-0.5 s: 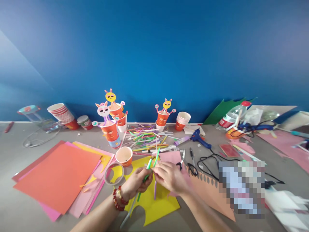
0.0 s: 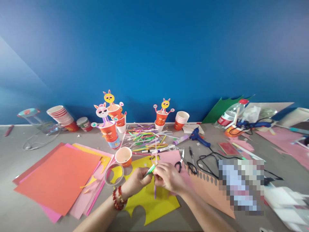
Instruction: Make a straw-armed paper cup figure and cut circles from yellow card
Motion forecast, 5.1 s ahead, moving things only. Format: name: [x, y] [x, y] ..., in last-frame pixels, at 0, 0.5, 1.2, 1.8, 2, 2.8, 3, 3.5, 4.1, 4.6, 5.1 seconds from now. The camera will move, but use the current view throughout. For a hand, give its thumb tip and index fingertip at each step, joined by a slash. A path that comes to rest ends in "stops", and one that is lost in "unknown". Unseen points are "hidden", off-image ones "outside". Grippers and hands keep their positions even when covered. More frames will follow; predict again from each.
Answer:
bunch of green and white straws: [149, 172] [147, 172] [141, 166] [143, 167] [141, 168] [146, 179] [146, 182] [146, 184] [148, 183] stops
left hand: [154, 176]/[150, 181] [152, 175]/[148, 187] [145, 159]/[147, 165] [147, 161]/[149, 168] [144, 158]/[148, 162] [150, 164]/[155, 170] [151, 168]/[158, 174] [152, 170]/[160, 177] [153, 167]/[158, 170] [152, 166]/[158, 168] [153, 168]/[157, 170]
right hand: [158, 175]/[157, 179] [173, 157]/[172, 162] [158, 175]/[162, 183] [151, 159]/[152, 163] [150, 166]/[153, 171] [148, 161]/[151, 163] [148, 162]/[151, 166] [147, 166]/[149, 168] [148, 163]/[154, 167] [148, 162]/[150, 168] [148, 164]/[151, 168]

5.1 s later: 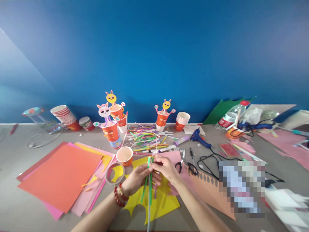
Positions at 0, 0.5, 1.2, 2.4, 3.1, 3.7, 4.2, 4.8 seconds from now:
bunch of green and white straws: [149, 180] [150, 180] [150, 179] [150, 178] [151, 180] [149, 180] [142, 176] [138, 174]
purple straw: [155, 193] [155, 193] [155, 193] [155, 193] [155, 193] [155, 193] [157, 188] [148, 163]
left hand: [153, 167]/[158, 170] [154, 168]/[156, 174] [153, 167]/[156, 174] [152, 165]/[157, 171] [153, 166]/[160, 172] [153, 164]/[154, 172] [144, 157]/[145, 161] [141, 159]/[143, 165]
right hand: [149, 163]/[152, 168] [150, 162]/[152, 163] [153, 157]/[152, 159] [150, 161]/[151, 166] [148, 160]/[153, 164] [149, 157]/[151, 162] [160, 177]/[155, 178] [154, 156]/[148, 154]

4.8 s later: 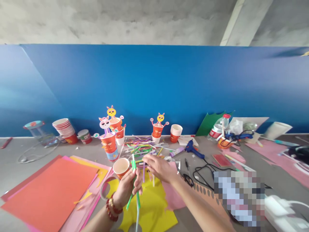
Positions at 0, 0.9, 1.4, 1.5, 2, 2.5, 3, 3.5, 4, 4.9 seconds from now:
bunch of green and white straws: [135, 185] [144, 189] [143, 187] [142, 187] [137, 183] [140, 180] [143, 189] [141, 187] [143, 187] [140, 184]
purple straw: [144, 172] [135, 166] stops
small clear tape roll: hidden hidden [172, 149] [174, 147] [158, 170] [152, 170] [153, 177] [157, 176] [155, 177] [152, 175]
left hand: [138, 170]/[139, 175] [148, 178]/[149, 185] [147, 177]/[149, 183] [146, 176]/[148, 182] [139, 169]/[143, 174] [145, 165]/[148, 171] [147, 172]/[149, 178] [145, 172]/[148, 180] [147, 175]/[151, 181] [142, 171]/[146, 174]
right hand: [150, 167]/[145, 165] [166, 161]/[168, 159] [173, 150]/[174, 153] [174, 149]/[175, 152] [165, 169]/[161, 172] [159, 171]/[156, 170] [157, 178]/[154, 169] [158, 174]/[157, 169] [157, 175]/[157, 178] [153, 181]/[152, 182]

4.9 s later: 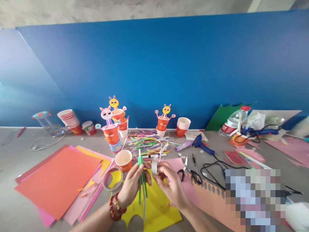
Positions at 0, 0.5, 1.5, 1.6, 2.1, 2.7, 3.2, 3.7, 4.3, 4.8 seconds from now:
bunch of green and white straws: [142, 177] [140, 164] [142, 171] [142, 171] [143, 172] [144, 172] [144, 174] [145, 177] [146, 178] [147, 178]
small clear tape roll: [155, 168] [155, 172] stops
left hand: [144, 164]/[149, 167] [143, 165]/[147, 166] [148, 171]/[148, 172] [148, 172]/[148, 172] [150, 173]/[147, 175] [149, 172]/[147, 176] [150, 175]/[151, 174] [150, 177]/[152, 175] [151, 177]/[154, 175] [150, 178]/[152, 179]
right hand: [156, 175]/[155, 176] [157, 179]/[156, 180] [156, 184]/[153, 182] [156, 183]/[153, 182] [156, 182]/[154, 182] [156, 182]/[154, 183] [156, 182]/[153, 180] [156, 182]/[153, 180] [156, 182]/[153, 181] [156, 182]/[154, 182]

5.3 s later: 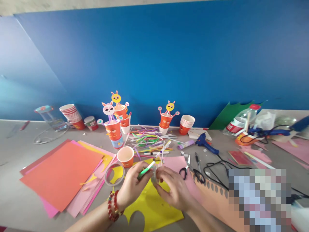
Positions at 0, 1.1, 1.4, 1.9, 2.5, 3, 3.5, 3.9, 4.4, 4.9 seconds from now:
bunch of green and white straws: [145, 171] [147, 170] [147, 169] [143, 178] [142, 175] [148, 178] [150, 178] [151, 177] [155, 172] [157, 173]
left hand: [151, 172]/[152, 173] [148, 173]/[152, 163] [151, 173]/[152, 172] [153, 172]/[150, 176] [147, 163]/[151, 168] [154, 172]/[154, 174] [154, 170]/[155, 179] [155, 171]/[154, 179] [156, 173]/[153, 184] [156, 176]/[156, 184]
right hand: [159, 182]/[157, 183] [159, 177]/[161, 178] [160, 175]/[159, 172] [158, 174]/[156, 175] [164, 172]/[166, 179] [163, 173]/[164, 180] [161, 174]/[161, 181] [160, 173]/[161, 182] [161, 175]/[162, 181] [161, 172]/[162, 180]

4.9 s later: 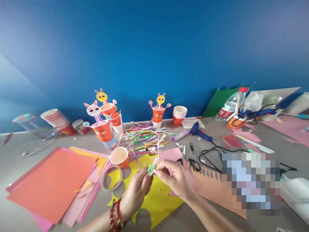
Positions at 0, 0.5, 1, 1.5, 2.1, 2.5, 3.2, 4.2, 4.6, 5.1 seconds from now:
bunch of green and white straws: [151, 169] [151, 169] [152, 167] [151, 168] [151, 167] [149, 168] [147, 169] [147, 175] [151, 179] [155, 178]
left hand: [150, 173]/[152, 180] [150, 175]/[152, 178] [150, 174]/[154, 176] [152, 173]/[154, 181] [150, 170]/[151, 181] [149, 170]/[149, 180] [150, 174]/[147, 169] [149, 168]/[151, 181] [153, 174]/[153, 187] [156, 179]/[150, 193]
right hand: [155, 169]/[156, 176] [154, 167]/[158, 175] [155, 167]/[160, 174] [153, 167]/[160, 175] [154, 167]/[160, 175] [154, 169]/[158, 168] [156, 167]/[154, 168] [155, 168]/[157, 171] [159, 176]/[149, 176] [160, 180]/[154, 178]

